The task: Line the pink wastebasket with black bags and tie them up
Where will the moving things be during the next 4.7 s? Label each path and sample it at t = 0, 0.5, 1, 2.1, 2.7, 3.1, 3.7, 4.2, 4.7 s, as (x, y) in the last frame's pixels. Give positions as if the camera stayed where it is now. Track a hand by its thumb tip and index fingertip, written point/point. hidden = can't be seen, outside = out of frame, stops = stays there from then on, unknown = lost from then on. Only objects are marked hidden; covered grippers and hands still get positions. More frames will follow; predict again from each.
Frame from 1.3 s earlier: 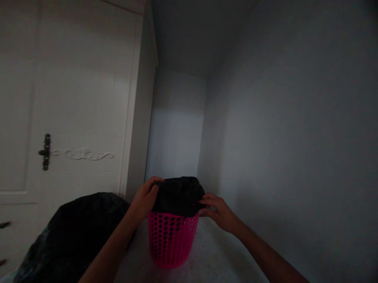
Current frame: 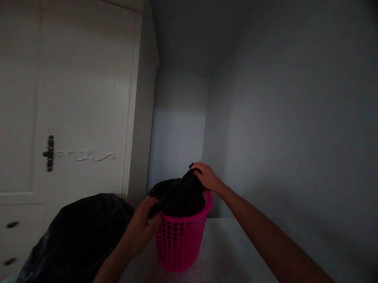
black bag with trash inside: (179, 197) (186, 196) (182, 193) (187, 190) (183, 191) (183, 184) (190, 186) (184, 190) (183, 194)
left hand: (162, 209)/(162, 209) (160, 194)/(162, 196) (156, 190)/(155, 195) (188, 195)/(192, 174) (171, 188)/(170, 189) (179, 184)/(172, 177) (189, 183)/(187, 180) (166, 174)/(168, 173) (162, 158)/(173, 169)
right hand: (193, 172)/(190, 173) (211, 199)/(207, 174) (203, 183)/(203, 183) (173, 196)/(172, 179) (192, 161)/(192, 164) (185, 170)/(184, 166) (182, 187)/(181, 177) (196, 164)/(190, 166) (182, 171)/(184, 172)

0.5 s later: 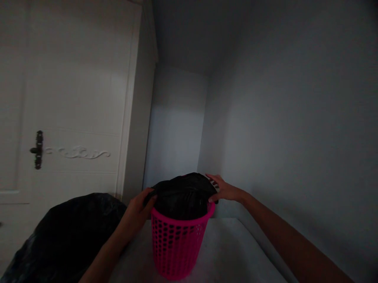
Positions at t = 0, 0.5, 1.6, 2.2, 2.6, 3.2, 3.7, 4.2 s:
black bag with trash inside: (183, 197) (178, 193) (184, 191) (180, 193) (180, 185) (187, 187) (181, 191) (180, 195)
left hand: (156, 195)/(158, 197) (152, 191)/(150, 196) (186, 197)/(191, 176) (168, 189)/(167, 190) (177, 185)/(170, 177) (187, 184)/(184, 181) (162, 174)/(165, 173) (160, 158)/(170, 170)
right hand: (208, 200)/(204, 175) (200, 184)/(200, 183) (170, 198)/(169, 180) (190, 161)/(189, 165) (183, 170)/(182, 166) (180, 188)/(179, 178) (194, 165)/(188, 166) (179, 172)/(182, 173)

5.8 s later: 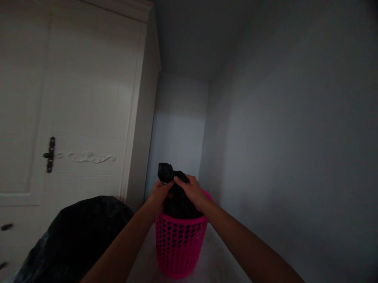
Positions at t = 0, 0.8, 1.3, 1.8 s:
left hand: (181, 178)/(175, 183) (173, 189)/(175, 187) (173, 183)/(172, 184) (176, 181)/(174, 181)
right hand: (173, 177)/(174, 181) (175, 183)/(175, 189) (176, 199)/(173, 191) (179, 195)/(176, 195)

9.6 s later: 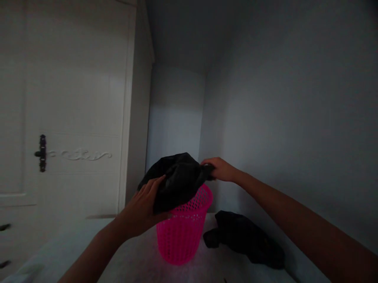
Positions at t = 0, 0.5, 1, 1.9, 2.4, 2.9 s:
empty black plastic bag: (176, 180) (181, 184) (183, 200) (184, 204) (183, 207) (183, 217)
left hand: (172, 210)/(166, 177) (175, 216)/(178, 204) (160, 238)/(179, 230) (155, 189)/(153, 191) (157, 189)/(159, 190) (146, 183)/(149, 187)
right hand: (208, 174)/(199, 173) (216, 191)/(207, 189) (220, 201)/(220, 207) (205, 189)/(203, 190) unknown

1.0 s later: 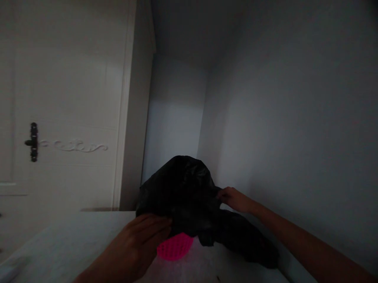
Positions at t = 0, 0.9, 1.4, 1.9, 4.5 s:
empty black plastic bag: (179, 197) (180, 201) (179, 204) (179, 214) (170, 219)
left hand: (153, 236)/(174, 229) (150, 185)/(148, 187) (153, 185)/(155, 186) (142, 178)/(145, 182) unknown
right hand: (217, 200)/(217, 206) (202, 187)/(200, 187) unknown

